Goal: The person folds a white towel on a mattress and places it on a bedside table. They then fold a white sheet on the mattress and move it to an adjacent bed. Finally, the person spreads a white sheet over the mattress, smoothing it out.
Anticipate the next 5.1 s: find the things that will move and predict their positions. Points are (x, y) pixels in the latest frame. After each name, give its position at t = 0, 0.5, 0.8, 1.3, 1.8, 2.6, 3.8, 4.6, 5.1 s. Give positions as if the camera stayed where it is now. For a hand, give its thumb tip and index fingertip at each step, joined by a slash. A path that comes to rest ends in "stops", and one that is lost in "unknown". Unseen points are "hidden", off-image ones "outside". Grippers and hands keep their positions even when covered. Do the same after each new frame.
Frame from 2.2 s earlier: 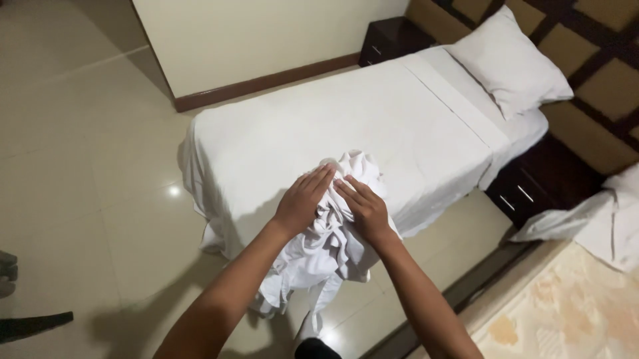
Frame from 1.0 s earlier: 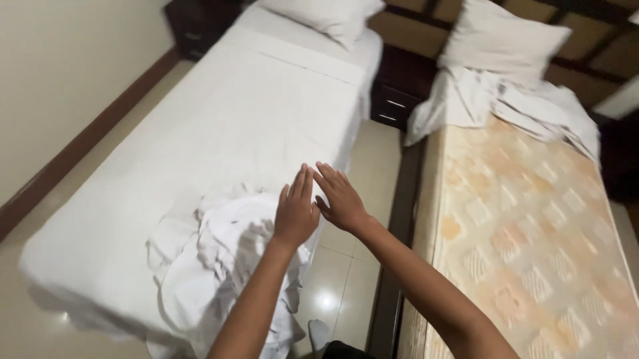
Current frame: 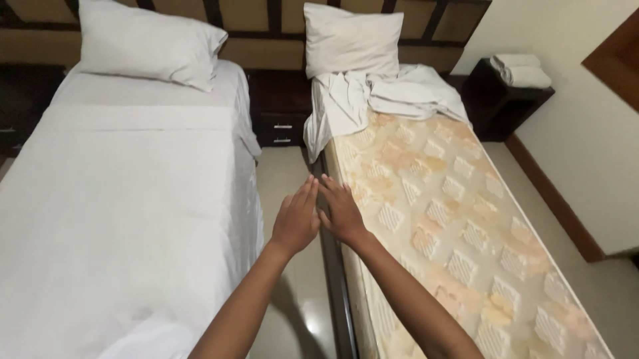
white bed sheet: (379, 98) (379, 98) (379, 98) (379, 98) (379, 98) (379, 98) (358, 100) (351, 101) (357, 93)
left hand: (315, 215)/(313, 183) (324, 154)/(322, 126) (325, 106)/(324, 80) (307, 86)/(307, 66) (330, 41)/(332, 22) (347, 78)/(352, 67) (349, 106)/(352, 100) (311, 104)/(309, 103) (338, 88)/(335, 83)
right hand: (320, 214)/(317, 185) (328, 155)/(325, 131) (330, 108)/(328, 86) (311, 92)/(310, 73) (331, 44)/(334, 26) (352, 84)/(355, 74) (330, 129)/(332, 127) (352, 101)/(356, 97) (373, 90)/(381, 83)

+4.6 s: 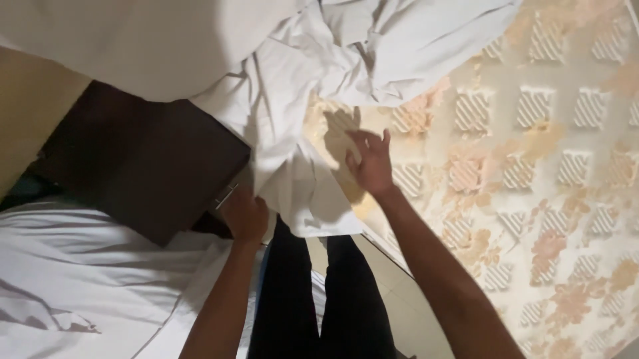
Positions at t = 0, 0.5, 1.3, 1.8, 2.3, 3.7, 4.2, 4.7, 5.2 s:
white bed sheet: (310, 90) (313, 62) (397, 59) (442, 106) (513, 138) (464, 280) (494, 295) (506, 303) (420, 76)
left hand: (259, 195)/(250, 190) (288, 138)/(264, 119) (341, 195)/(339, 190) (434, 234)/(454, 198) (512, 317)/(529, 304) outside outside outside outside
right hand: (349, 154)/(349, 132) (365, 56)/(378, 19) (427, 207)/(423, 196) (451, 273)/(452, 262) (530, 311)/(536, 305) outside outside outside outside

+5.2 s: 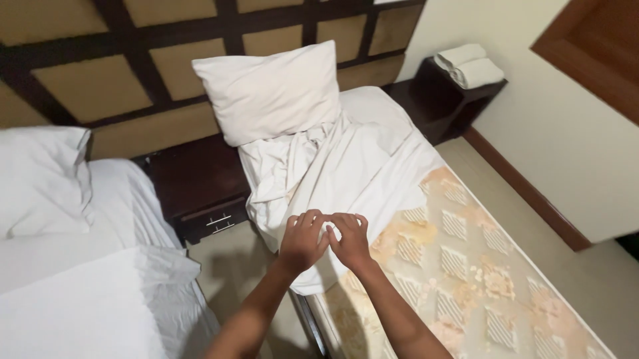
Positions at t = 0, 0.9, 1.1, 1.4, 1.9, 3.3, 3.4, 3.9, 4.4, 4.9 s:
off-white pillow: (272, 93) (272, 93) (272, 93) (272, 93) (272, 93) (289, 107) (289, 111) (288, 121) (257, 121) (107, 185)
left hand: (326, 235)/(328, 218) (230, 159)/(224, 142) (206, 128)/(200, 111) (196, 120)/(192, 102) (210, 106)/(208, 93) (248, 91)/(240, 74) (251, 95)/(241, 81) (248, 102)/(239, 91) (184, 108)/(185, 99) outside
right hand: (328, 228)/(327, 219) (237, 162)/(231, 150) (213, 129)/(206, 117) (203, 128)/(198, 113) (232, 90)/(230, 77) (256, 97)/(255, 90) (258, 97)/(257, 88) (275, 91)/(274, 74) (233, 83)/(228, 77) (51, 133)/(45, 130)

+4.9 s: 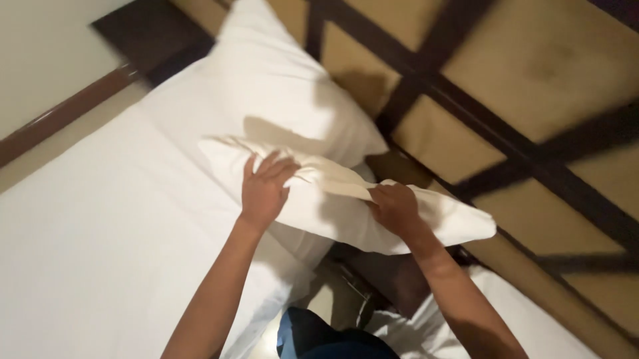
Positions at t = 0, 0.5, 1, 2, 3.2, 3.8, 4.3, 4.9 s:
white bed sheet: (489, 324) (489, 324) (489, 324) (489, 324) outside outside outside outside
off-white pillow: (339, 204) (266, 192) (289, 182) stops
left hand: (287, 187)/(299, 170) (262, 222)/(259, 196) (314, 224)/(319, 197) outside (468, 358)/(468, 354) (443, 349)/(442, 344) outside outside
right hand: (367, 201)/(367, 195) (288, 195)/(282, 177) (320, 219)/(324, 193) outside outside outside outside outside

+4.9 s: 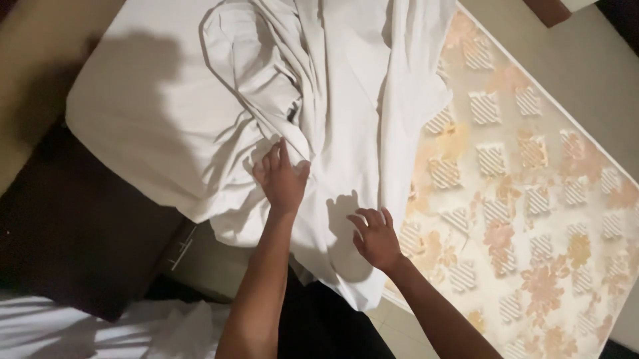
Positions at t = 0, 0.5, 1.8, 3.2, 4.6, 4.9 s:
white bed sheet: (290, 120) (268, 105) (360, 206) outside outside outside
left hand: (307, 165)/(279, 139) (278, 118)/(273, 95) (343, 312)/(347, 306) outside outside outside
right hand: (356, 234)/(349, 214) (301, 201)/(302, 177) (384, 276)/(371, 260) outside outside outside

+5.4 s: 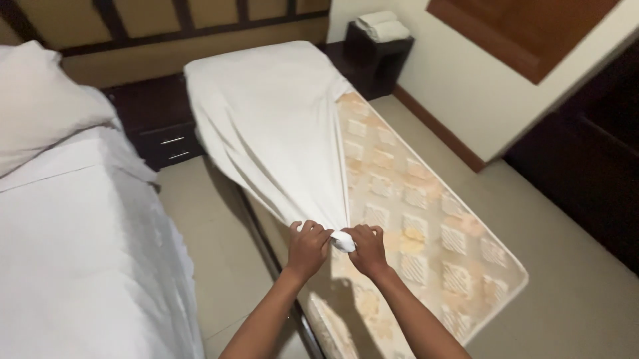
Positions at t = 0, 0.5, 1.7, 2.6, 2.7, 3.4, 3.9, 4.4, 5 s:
white bed sheet: (280, 125) (308, 145) (268, 133) (259, 98) (256, 91) (244, 60) (249, 89) (259, 110) (256, 111)
left hand: (328, 239)/(331, 233) (378, 292)/(378, 285) (290, 212)/(289, 204) (222, 122)/(222, 118) (218, 114)/(218, 110) (252, 90)/(253, 87) (240, 123)/(244, 112) (252, 159)/(260, 147) (238, 173)/(239, 173)
right hand: (350, 246)/(342, 235) (389, 270)/(382, 255) (301, 219)/(300, 203) (300, 165)/(299, 156) (308, 150)/(303, 141) (269, 115)/(279, 96) (264, 151)/(280, 140) (269, 178)/(280, 174) (301, 190)/(303, 189)

